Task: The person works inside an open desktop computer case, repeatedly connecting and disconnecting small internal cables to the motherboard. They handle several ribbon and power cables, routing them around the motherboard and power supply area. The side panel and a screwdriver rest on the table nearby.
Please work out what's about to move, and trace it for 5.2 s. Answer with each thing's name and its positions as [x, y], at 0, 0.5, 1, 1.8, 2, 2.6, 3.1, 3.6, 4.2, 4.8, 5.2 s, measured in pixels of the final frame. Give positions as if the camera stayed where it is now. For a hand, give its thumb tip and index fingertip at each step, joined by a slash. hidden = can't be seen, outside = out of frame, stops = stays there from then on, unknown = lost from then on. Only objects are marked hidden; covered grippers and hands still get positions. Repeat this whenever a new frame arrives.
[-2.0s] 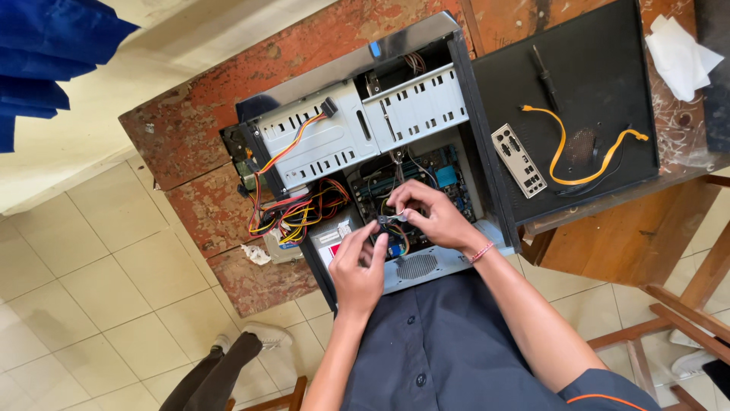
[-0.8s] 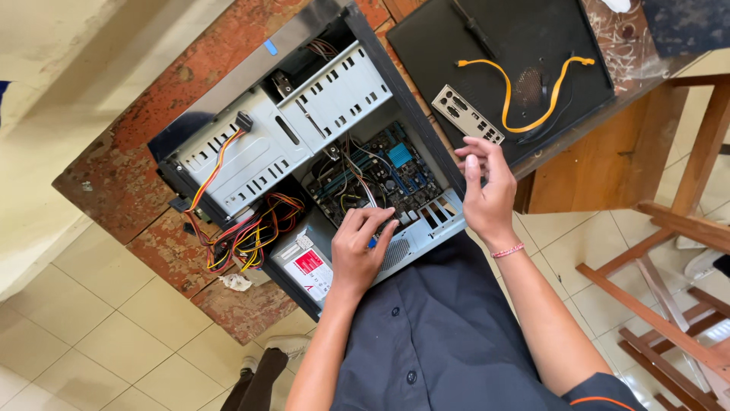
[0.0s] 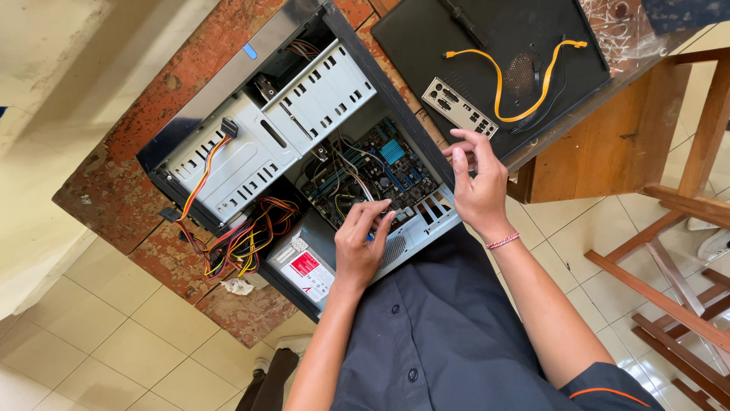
multicolored ribbon cable with split leads: [360, 186] [360, 185] [359, 187] [358, 189] [357, 189] [349, 189] [353, 190] [350, 198] [329, 200] [340, 195] [329, 192]
multicolored ribbon cable with black connector: [367, 154] [367, 154] [367, 154] [367, 154] [367, 154] [367, 154] [367, 154] [367, 154] [367, 154] [362, 150] [349, 155]
left hand: [392, 213]/[392, 202] [389, 213]/[388, 201] [386, 215]/[382, 204] [364, 216]/[356, 208] [359, 213]/[350, 204] [340, 207]/[331, 199] [352, 210]/[343, 203] [359, 231]/[360, 226] [322, 235]/[320, 232] [341, 235]/[342, 233] [333, 224]/[335, 220]
right hand: [461, 148]/[452, 134] [462, 149]/[452, 133] [461, 149]/[452, 133] [385, 215]/[385, 199] [392, 209]/[388, 201] [377, 236]/[382, 209] [411, 192]/[424, 180] [407, 210]/[409, 193] [389, 213]/[374, 202] [370, 166]/[367, 169] [357, 183]/[350, 165]

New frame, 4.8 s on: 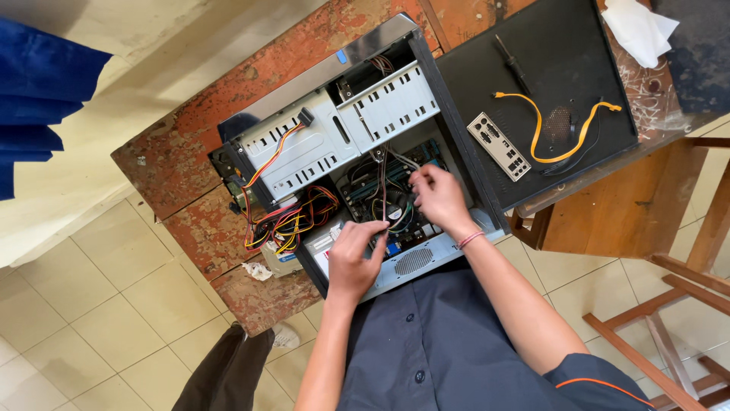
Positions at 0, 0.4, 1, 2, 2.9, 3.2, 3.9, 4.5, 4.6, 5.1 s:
multicolored ribbon cable with split leads: [383, 196] [371, 193] [341, 182] [348, 182] [355, 187] stops
multicolored ribbon cable with black connector: [406, 162] [396, 163] [391, 166] [386, 190] [396, 185] [403, 189] [408, 177] [434, 163] [440, 168] [427, 162]
left hand: [382, 230]/[385, 227] [374, 220]/[376, 217] [311, 199]/[307, 196] [322, 200]/[319, 198] [407, 217]/[409, 207] [404, 217]/[405, 211] [443, 211]/[435, 205] [456, 197]/[459, 191] [455, 201]/[460, 195] [448, 190]/[445, 186]
right hand: [413, 177]/[408, 180] [400, 189]/[396, 172] [361, 201]/[345, 196] [387, 208]/[379, 208] [404, 207]/[395, 212] [421, 224]/[410, 201] [467, 235]/[459, 232] [496, 217]/[486, 217] [495, 217]/[486, 218] [506, 212]/[496, 210]

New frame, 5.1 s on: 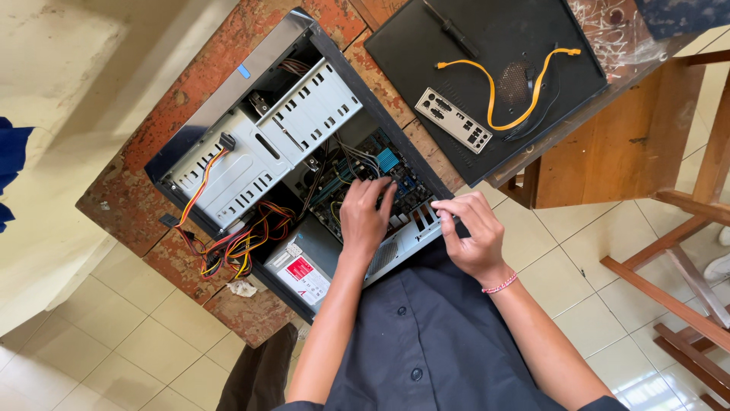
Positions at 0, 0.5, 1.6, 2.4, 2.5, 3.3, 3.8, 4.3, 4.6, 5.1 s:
multicolored ribbon cable with black connector: [365, 162] [353, 153] [351, 151] [333, 181] [328, 180] [326, 182] [325, 178] [331, 176] [342, 185] [349, 187]
left hand: [394, 186]/[390, 182] [401, 172]/[396, 172] [402, 169]/[402, 166] [366, 212]/[365, 202] [361, 215]/[359, 205] [351, 214]/[352, 213] [344, 209]/[349, 213] [355, 213]/[357, 216] [367, 227]/[369, 224] [373, 226]/[377, 225]
right hand: [442, 208]/[433, 207] [443, 201]/[431, 199] [440, 199]/[428, 196] [375, 208]/[369, 202] [366, 210]/[360, 205] [370, 211]/[365, 208] [364, 216]/[362, 204] [372, 217]/[372, 206] [374, 216]/[366, 209] [382, 233]/[375, 215]

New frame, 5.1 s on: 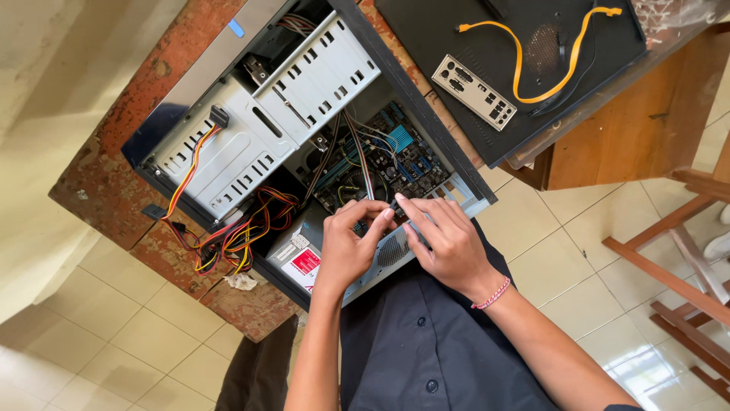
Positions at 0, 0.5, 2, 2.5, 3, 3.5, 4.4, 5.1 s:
multicolored ribbon cable with black connector: [364, 168] [364, 167] [368, 128] [363, 128] [361, 127] [362, 128] [368, 137] [357, 136]
left hand: [392, 213]/[396, 212] [388, 215]/[390, 216] [421, 159]/[418, 151] [423, 154]/[420, 146] [425, 154]/[418, 147] [423, 154]/[416, 145] [379, 161]/[385, 160] [402, 179]/[397, 175]
right hand: [404, 221]/[395, 200] [403, 219]/[395, 201] [427, 233]/[414, 224] [429, 233]/[416, 226] [427, 234]/[414, 224] [429, 234]/[415, 217] [448, 176]/[444, 171] [409, 177]/[402, 172]

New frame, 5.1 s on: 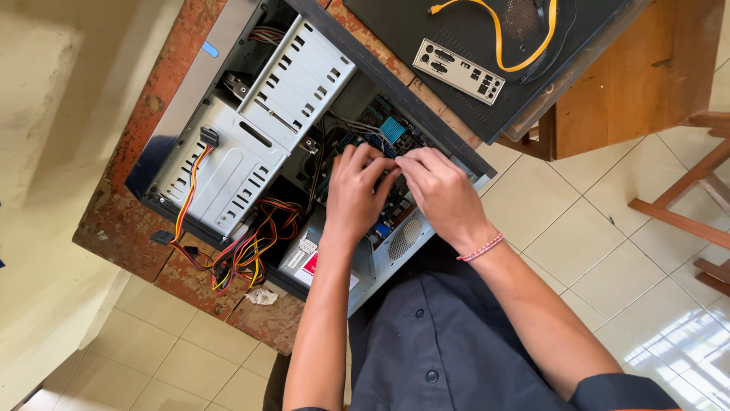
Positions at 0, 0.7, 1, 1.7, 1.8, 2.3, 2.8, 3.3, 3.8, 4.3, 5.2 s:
multicolored ribbon cable with black connector: [348, 135] [363, 131] [362, 127] [353, 121] [354, 120] hidden hidden hidden hidden hidden hidden
left hand: [399, 170]/[394, 167] [387, 173]/[393, 163] [399, 152]/[404, 141] [402, 133]/[409, 129] [402, 132]/[408, 127] [411, 121]/[411, 110] [422, 111]/[413, 113] [420, 114]/[417, 110] [417, 117]/[410, 124] [411, 128]/[413, 123] [416, 128]/[418, 120]
right hand: [404, 165]/[397, 162] [398, 172]/[392, 162] [402, 145]/[403, 139] [411, 141]/[418, 143] [410, 138]/[417, 142] [417, 139]/[436, 159] [417, 144]/[434, 160] [416, 147]/[441, 161] [414, 147]/[421, 153] [424, 146]/[425, 144] [425, 144]/[425, 139]

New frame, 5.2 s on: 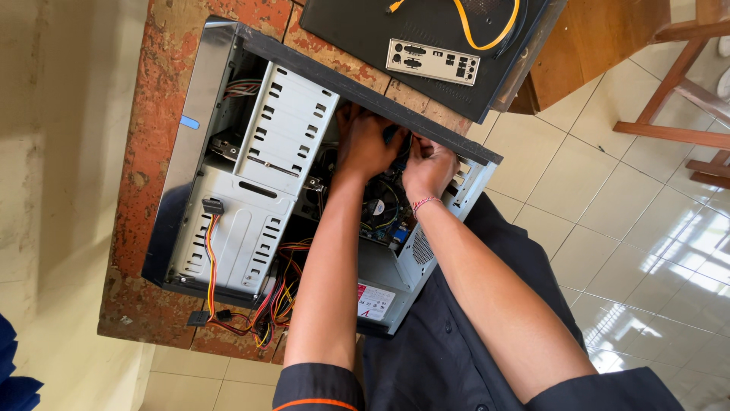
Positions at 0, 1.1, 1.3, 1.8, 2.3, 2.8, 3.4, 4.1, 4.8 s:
multicolored ribbon cable with black connector: hidden hidden hidden hidden [344, 153] [342, 156] [328, 160] [350, 210] [355, 198]
left hand: [403, 132]/[402, 123] [402, 131]/[396, 118] [400, 133]/[394, 114] [397, 133]/[391, 115] [361, 228]/[367, 223] [323, 219]/[314, 213] [324, 210]/[324, 207] [344, 238]/[337, 227] [388, 256]/[382, 241]
right hand: [413, 141]/[412, 136] [412, 141]/[416, 142] [412, 144]/[418, 146] [411, 147]/[415, 148] [379, 170]/[375, 147] [371, 140]/[363, 128] [370, 181]/[363, 170] [381, 235]/[376, 230] [384, 225]/[386, 222]

